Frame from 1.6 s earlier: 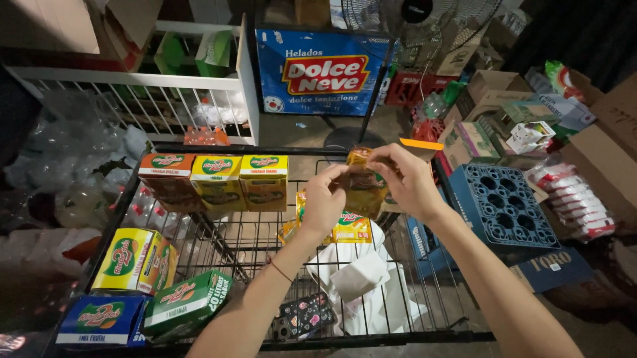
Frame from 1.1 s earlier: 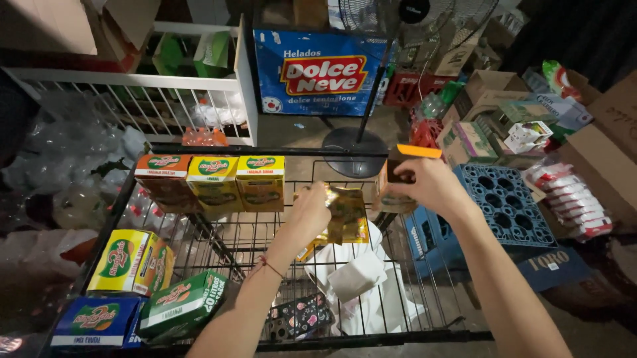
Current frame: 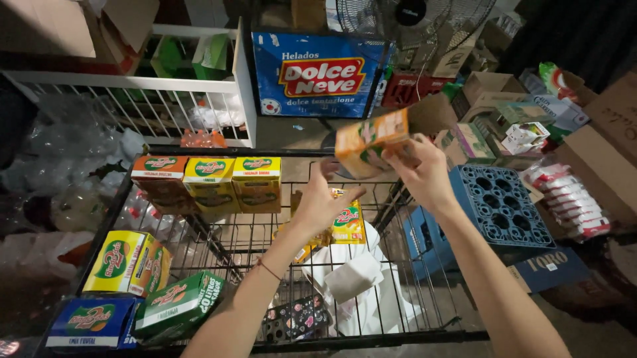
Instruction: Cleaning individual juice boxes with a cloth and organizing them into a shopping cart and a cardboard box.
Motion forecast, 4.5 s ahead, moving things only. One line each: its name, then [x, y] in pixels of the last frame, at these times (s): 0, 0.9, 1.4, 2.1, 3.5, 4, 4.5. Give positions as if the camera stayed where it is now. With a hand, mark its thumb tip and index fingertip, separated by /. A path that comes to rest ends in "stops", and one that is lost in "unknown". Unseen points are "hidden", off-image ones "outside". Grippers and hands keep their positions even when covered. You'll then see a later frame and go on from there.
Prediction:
open orange juice carton: [376, 142] [330, 153] [335, 144] [353, 154] [327, 139] [322, 138] [333, 140]
yellow juice sachet: hidden hidden hidden hidden [355, 184] [349, 174] [362, 170]
left hand: [364, 191]/[334, 163] [312, 166]/[298, 140] [305, 150]/[303, 151] [340, 164]/[323, 152] [324, 154]/[340, 155] [324, 147]/[318, 154] [332, 156]/[333, 154]
right hand: [387, 144]/[387, 155] [359, 176]/[340, 161] [370, 161]/[360, 148] [371, 164]/[370, 158] [365, 166]/[368, 161] [377, 162]/[369, 158] [387, 156]/[383, 156]

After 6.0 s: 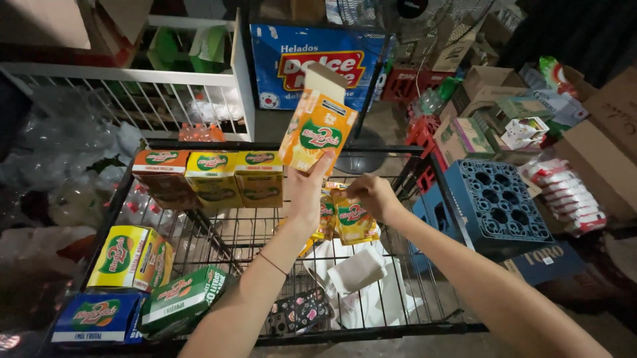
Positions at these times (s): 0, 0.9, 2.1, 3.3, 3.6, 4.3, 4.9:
open orange juice carton: [318, 132] [345, 144] [348, 157] [335, 128] [334, 127] [404, 169] [419, 179]
yellow juice sachet: hidden hidden hidden [424, 132] [407, 147] [399, 188] [377, 169]
left hand: [335, 151]/[313, 145] [325, 160]/[301, 125] [314, 152]/[316, 145] [299, 153]/[288, 145] [299, 152]/[295, 145] [336, 166]/[325, 155] [349, 177]/[351, 159]
right hand: [353, 192]/[343, 193] [374, 161]/[363, 148] [361, 180]/[353, 169] [410, 134]/[415, 128] [395, 143]/[402, 135] [407, 187]/[422, 181] [370, 172]/[382, 165]

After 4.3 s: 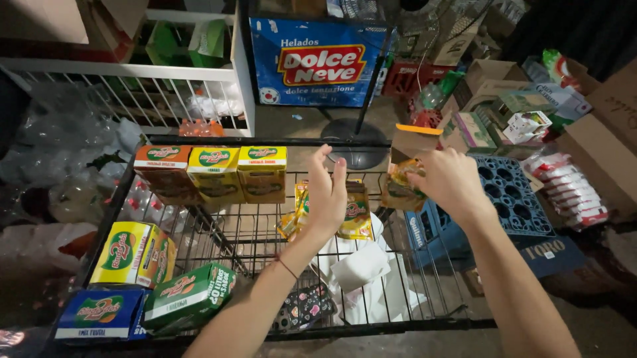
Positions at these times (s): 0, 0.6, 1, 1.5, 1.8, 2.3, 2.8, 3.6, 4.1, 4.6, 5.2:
open orange juice carton: [409, 164] [427, 174] stops
yellow juice sachet: [403, 183] [383, 164] [385, 162] [373, 171] [379, 169] [396, 154] [382, 161] [375, 158] [346, 159] [347, 159] [354, 210]
yellow juice sachet: hidden hidden [352, 161] [345, 163] [346, 163] [335, 189] [325, 212] [317, 221] stops
left hand: [340, 161]/[329, 150] [354, 172]/[355, 154] [338, 169]/[339, 144] [329, 173]/[334, 138] [344, 175]/[341, 158] [325, 197]/[322, 165] [307, 204]/[303, 168] [351, 170]/[351, 168] [321, 151]/[320, 153] [340, 154]/[313, 143] [317, 153]/[321, 157]
right hand: [412, 182]/[426, 176] [374, 168]/[387, 160] [371, 167]/[370, 156] [359, 169]/[352, 163] [368, 164]/[360, 163] [379, 151]/[386, 134] [372, 155]/[377, 159] [378, 148]/[386, 144] [366, 162]/[358, 162] [352, 183]/[365, 135] [363, 197]/[347, 186]

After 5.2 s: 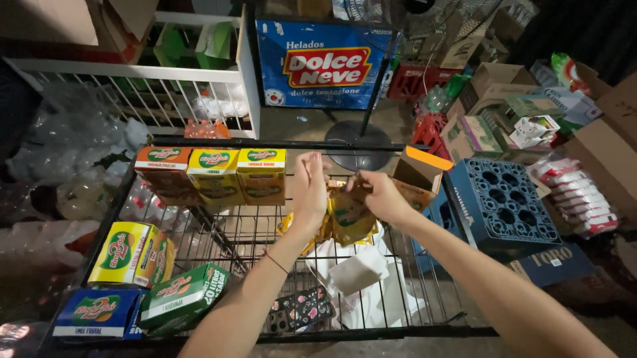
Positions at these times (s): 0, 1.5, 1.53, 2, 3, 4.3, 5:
open orange juice carton: [415, 183] [412, 191] [412, 191] [381, 145] [321, 155] [386, 144] [406, 178]
yellow juice sachet: [352, 213] [345, 224] stops
yellow juice sachet: hidden hidden hidden hidden hidden [389, 162] [397, 195]
left hand: [316, 155]/[320, 159] [343, 171]/[329, 162] [344, 171]/[330, 162] [371, 178]/[345, 139] [279, 175]/[291, 137] [327, 156]/[315, 143] [335, 164]/[326, 153]
right hand: [363, 200]/[347, 188] [412, 201]/[413, 209] [411, 200]/[415, 206] [400, 138]/[400, 135] [398, 184]/[351, 147] [389, 178]/[397, 171] [414, 200]/[419, 203]

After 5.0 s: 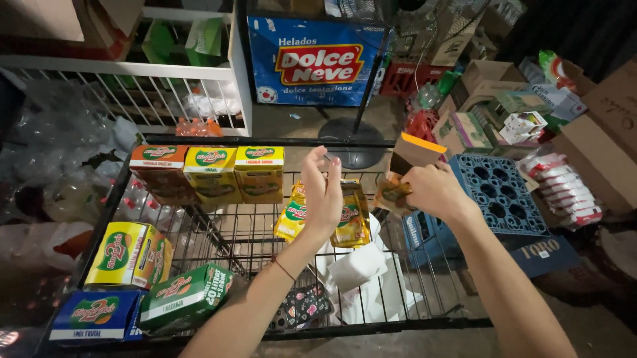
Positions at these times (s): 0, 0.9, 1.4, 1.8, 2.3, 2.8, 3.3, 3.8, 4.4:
folded white cloth: [356, 266] [356, 266] [356, 266] [356, 266] [355, 268] [349, 271] [345, 264] [349, 162] [333, 180]
yellow juice sachet: [394, 191] [350, 157] [365, 160] [346, 165] [325, 163] [324, 165] [322, 166] [317, 160] [312, 152]
left hand: [335, 161]/[324, 150] [355, 171]/[342, 165] [375, 192]/[337, 140] [336, 161]/[335, 153] [337, 154]/[331, 166] [328, 141]/[304, 163] [304, 134]/[302, 148] [295, 146]/[306, 151] [282, 146]/[314, 132]
right hand: [411, 196]/[416, 199] [366, 163]/[371, 147] [367, 159]/[376, 158] [363, 173]/[364, 188] [362, 248]/[365, 247] [354, 251]/[349, 251] [355, 269]/[351, 264] [360, 177]/[341, 169] [336, 198]/[308, 190]

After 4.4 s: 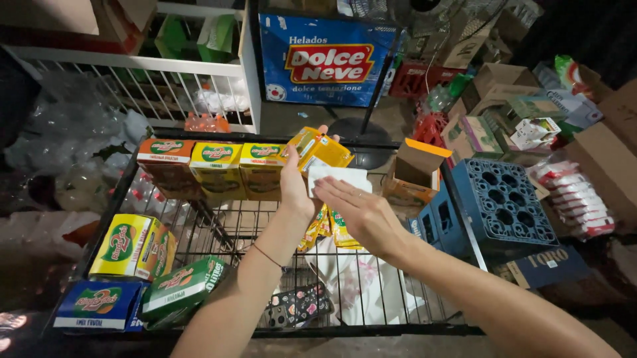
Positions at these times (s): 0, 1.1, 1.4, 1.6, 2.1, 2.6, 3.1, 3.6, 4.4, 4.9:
folded white cloth: [338, 182] [357, 149] [344, 163] [346, 151] [348, 154] [351, 142] [351, 151] [383, 150] [332, 175] [342, 157]
yellow juice sachet: [318, 152] [323, 143] [335, 144] [342, 137] [342, 141] [354, 152] [343, 145] [348, 153] [311, 133] [327, 134]
left hand: [289, 145]/[321, 132] [299, 130]/[348, 129] [296, 137]/[354, 137] [298, 140]/[359, 135] [298, 140]/[345, 137] [308, 147]/[358, 143] [312, 142]/[343, 126] [361, 152]/[342, 140] [292, 139]/[313, 137] [316, 143]/[335, 139]
right hand: [341, 199]/[312, 191] [335, 188]/[333, 150] [320, 227]/[314, 171] [323, 210]/[323, 157] [323, 215]/[323, 154] [333, 188]/[338, 141] [350, 175]/[342, 141] [366, 155]/[371, 154] [340, 189]/[311, 175] [351, 180]/[330, 155]

